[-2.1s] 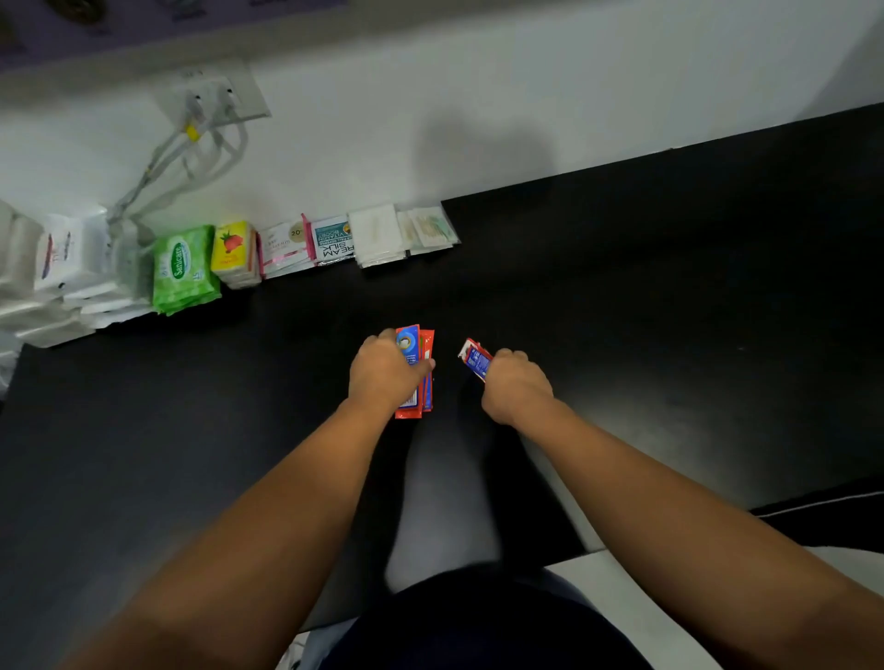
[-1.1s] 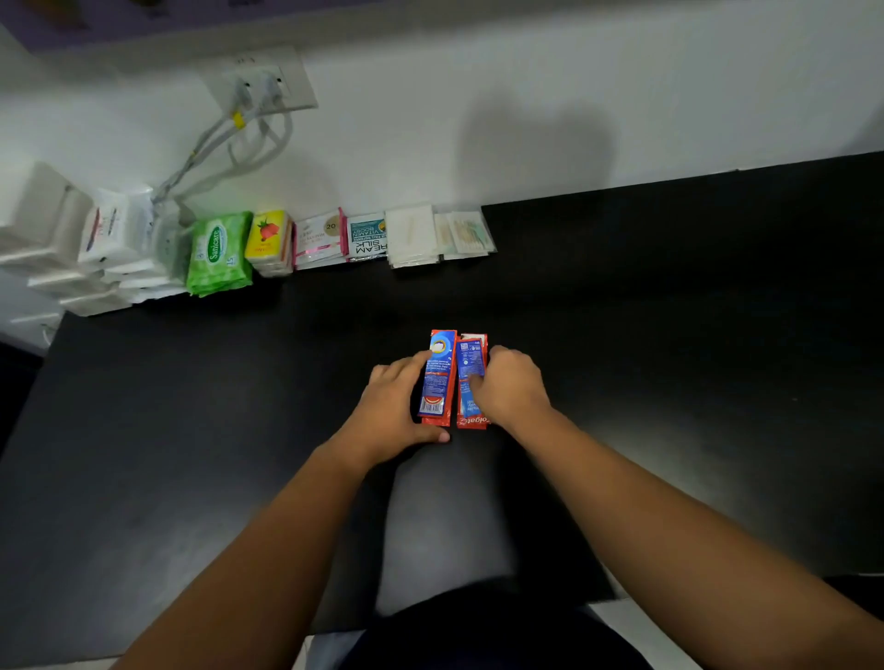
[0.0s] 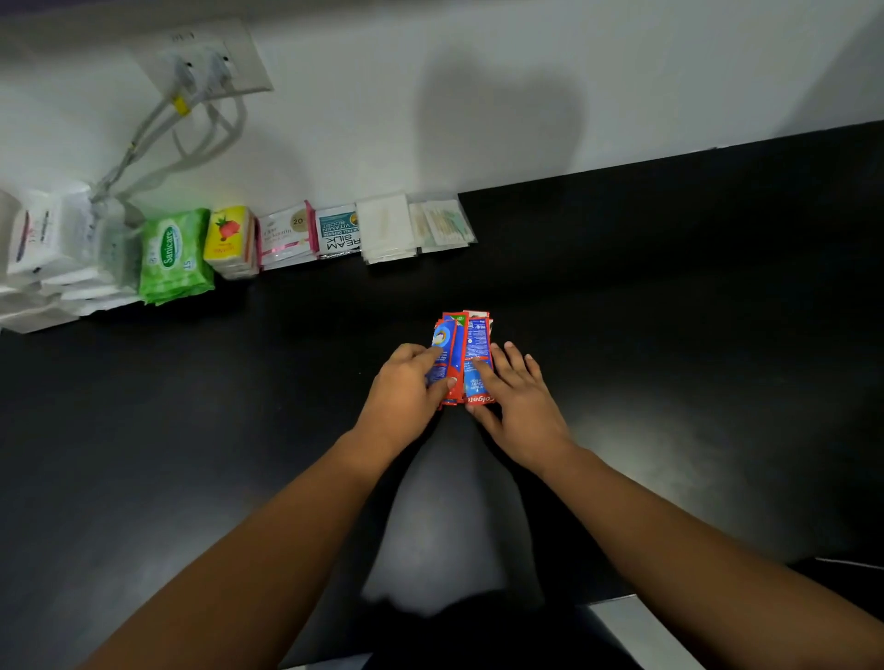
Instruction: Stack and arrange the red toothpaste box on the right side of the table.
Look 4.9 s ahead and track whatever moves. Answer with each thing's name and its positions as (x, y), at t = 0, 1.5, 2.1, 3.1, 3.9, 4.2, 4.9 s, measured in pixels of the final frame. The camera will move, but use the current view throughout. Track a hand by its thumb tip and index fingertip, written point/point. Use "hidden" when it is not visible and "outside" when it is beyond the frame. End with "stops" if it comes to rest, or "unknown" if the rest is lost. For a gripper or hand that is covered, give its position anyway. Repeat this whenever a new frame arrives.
red and blue toothpaste sachets: (449, 358) (443, 356) (462, 348) (461, 347) (460, 348) (462, 346) (534, 271)
red and blue toothpaste sachets: (478, 358) (475, 356) (485, 352) (490, 351) (489, 352) (490, 350) (558, 276)
left hand: (450, 378)/(437, 341) (454, 406)/(440, 338) (462, 394)/(458, 343) (468, 363)/(446, 347) (474, 373)/(458, 316) (458, 399)/(463, 340) (538, 316)/(537, 267)
right hand: (469, 403)/(477, 357) (475, 401)/(478, 356) (477, 396)/(483, 357) (485, 395)/(493, 355) (488, 397)/(494, 354) (489, 400)/(492, 360) (557, 316)/(558, 278)

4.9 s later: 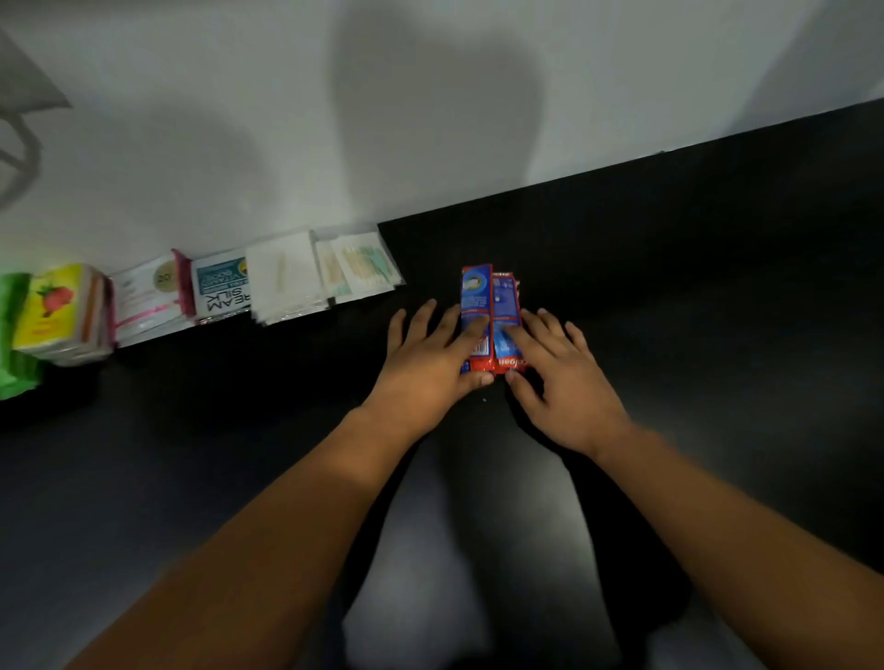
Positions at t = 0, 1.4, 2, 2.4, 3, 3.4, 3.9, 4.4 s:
red and blue toothpaste sachets: (477, 316) (496, 232) (495, 229) (498, 226) (506, 223) (508, 222) stops
red and blue toothpaste sachets: (507, 321) (523, 235) (518, 220) (523, 222) (522, 225) (523, 225) stops
left hand: (488, 372)/(481, 310) (498, 247)/(487, 228) (490, 220)/(475, 210) (506, 222)/(476, 203) (492, 215)/(477, 206) (501, 229)/(478, 208) (512, 225)/(494, 208) (511, 224)/(492, 206)
right hand: (512, 373)/(508, 322) (530, 252)/(528, 223) (532, 250)/(529, 221) (531, 245)/(532, 219) (531, 251)/(530, 217) (530, 249)/(534, 215) (534, 237)/(546, 210) (540, 232)/(544, 202)

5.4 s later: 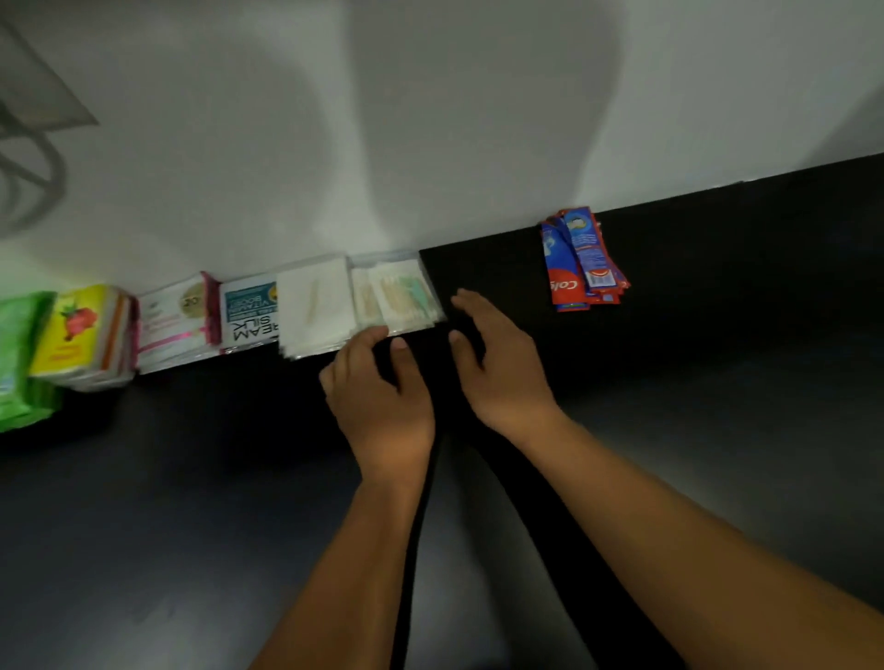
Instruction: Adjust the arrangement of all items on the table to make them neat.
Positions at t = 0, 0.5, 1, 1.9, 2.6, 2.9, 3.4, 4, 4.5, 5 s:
clear bags of cotton swabs: (396, 294) (393, 292) (390, 296) (410, 310) (422, 317) (437, 349) (472, 435) (488, 354) (486, 277) (486, 263)
left hand: (389, 345)/(386, 333) (389, 350)/(367, 329) (390, 349)/(359, 330) (385, 353)/(379, 332) (417, 359)/(379, 320) (441, 410)/(408, 369) (478, 511)/(423, 425) (490, 405)/(458, 357) (490, 315)/(461, 274) (488, 304)/(463, 263)
right hand: (454, 336)/(455, 296) (405, 337)/(409, 282) (397, 341)/(387, 294) (413, 355)/(401, 313) (450, 338)/(463, 294) (461, 385)/(470, 338) (498, 496)/(510, 420) (522, 406)/(522, 368) (514, 313)/(516, 276) (516, 307)/(518, 264)

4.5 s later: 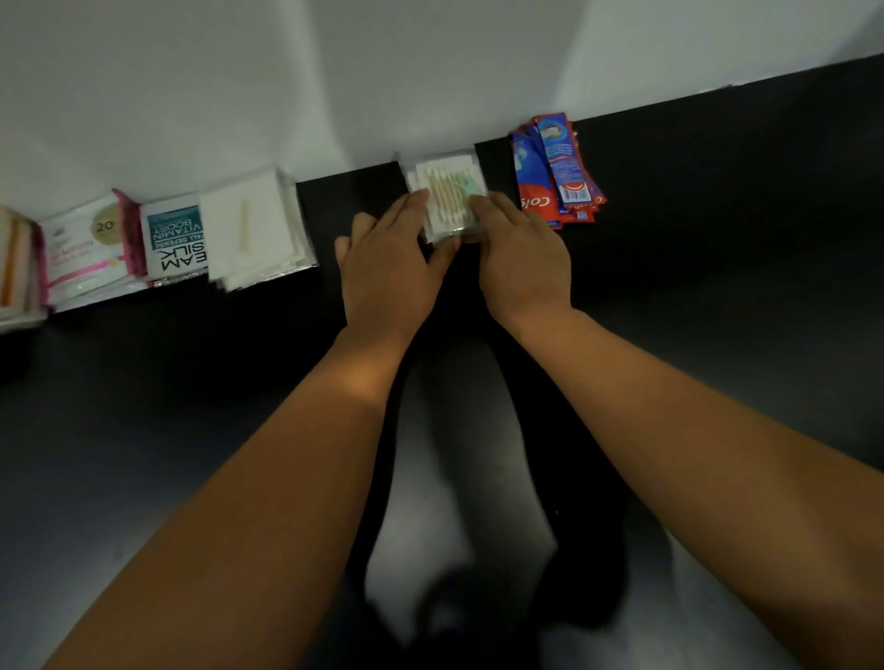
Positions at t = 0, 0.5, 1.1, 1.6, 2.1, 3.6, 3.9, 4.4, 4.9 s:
stack of white tissue packets: (254, 228) (254, 228) (254, 228) (253, 222) (278, 345) (348, 281) (337, 222) (340, 209) (342, 204)
left hand: (452, 237)/(420, 191) (450, 224)/(421, 178) (240, 314)/(219, 291) (243, 269)/(223, 242) (272, 426)/(236, 369) (353, 352)/(325, 302) (340, 277)/(315, 231) (350, 262)/(302, 205) (352, 255)/(320, 196)
right hand: (479, 235)/(481, 193) (482, 228)/(483, 179) (428, 285)/(423, 240) (282, 254)/(276, 234) (315, 406)/(307, 353) (389, 340)/(394, 275) (379, 272)/(381, 208) (384, 258)/(395, 193) (383, 257)/(394, 189)

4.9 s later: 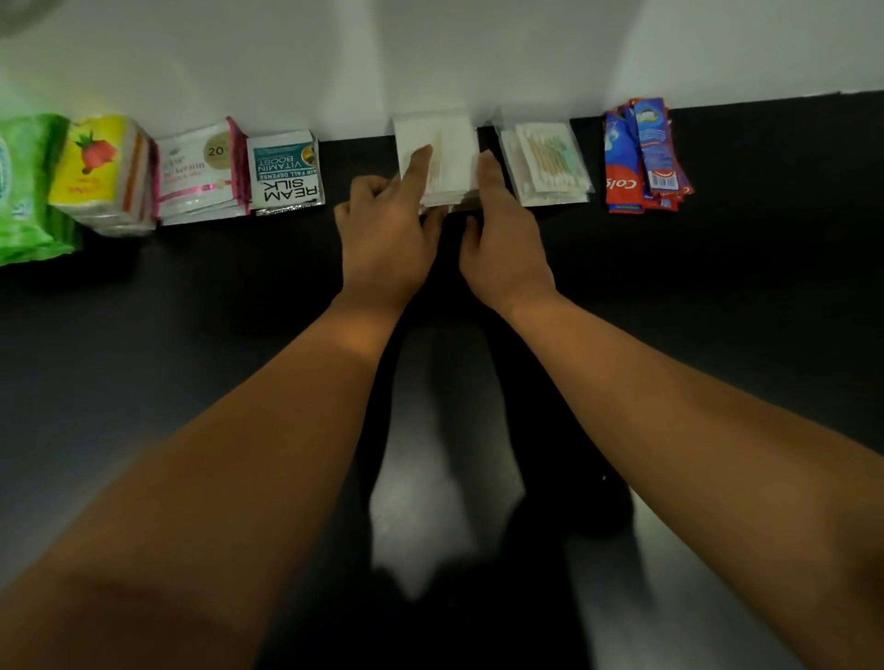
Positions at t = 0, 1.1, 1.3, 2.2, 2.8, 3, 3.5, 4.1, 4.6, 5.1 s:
teal and white Cream Silk sachets: (285, 173) (285, 173) (285, 173) (284, 313) (294, 320) (297, 315) (337, 209) (336, 162) stops
left hand: (438, 210)/(418, 149) (266, 243)/(246, 206) (270, 242)/(247, 199) (256, 385)/(250, 350) (282, 375)/(258, 329) (284, 370)/(267, 332) (317, 248)/(312, 219) (321, 195)/(319, 170) (291, 191)/(295, 161) (189, 230)/(158, 206)
right hand: (468, 216)/(489, 152) (323, 223)/(329, 170) (310, 221)/(311, 167) (313, 379)/(315, 338) (306, 375)/(323, 320) (322, 364)/(321, 327) (365, 262)/(363, 200) (352, 211)/(361, 163) (351, 216)/(356, 167) (207, 231)/(218, 192)

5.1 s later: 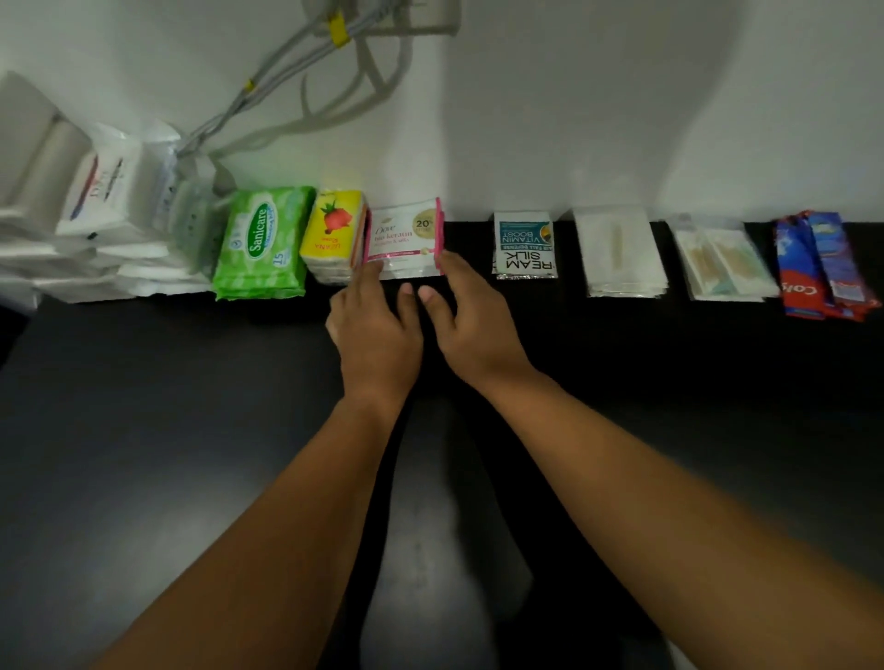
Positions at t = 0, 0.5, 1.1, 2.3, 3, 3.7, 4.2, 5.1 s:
pink and white Dove sachets: (405, 239) (405, 236) (391, 356) (432, 337) (436, 241) stops
stack of yellow strawberry packs: (334, 232) (334, 232) (334, 232) (334, 232) (334, 232) (334, 232) (338, 229) (361, 199)
left hand: (402, 288)/(375, 264) (405, 284)/(378, 254) (367, 416)/(367, 378) (408, 386)/(403, 350) (413, 279)/(408, 243) (364, 312)/(365, 281) (284, 242)/(284, 212) (330, 221)/(328, 214)
right hand: (426, 292)/(433, 259) (418, 269)/(421, 241) (408, 413)/(417, 367) (463, 389)/(474, 353) (477, 272)/(481, 256) (420, 270)/(423, 246) (342, 252)/(327, 258) (377, 208)/(363, 224)

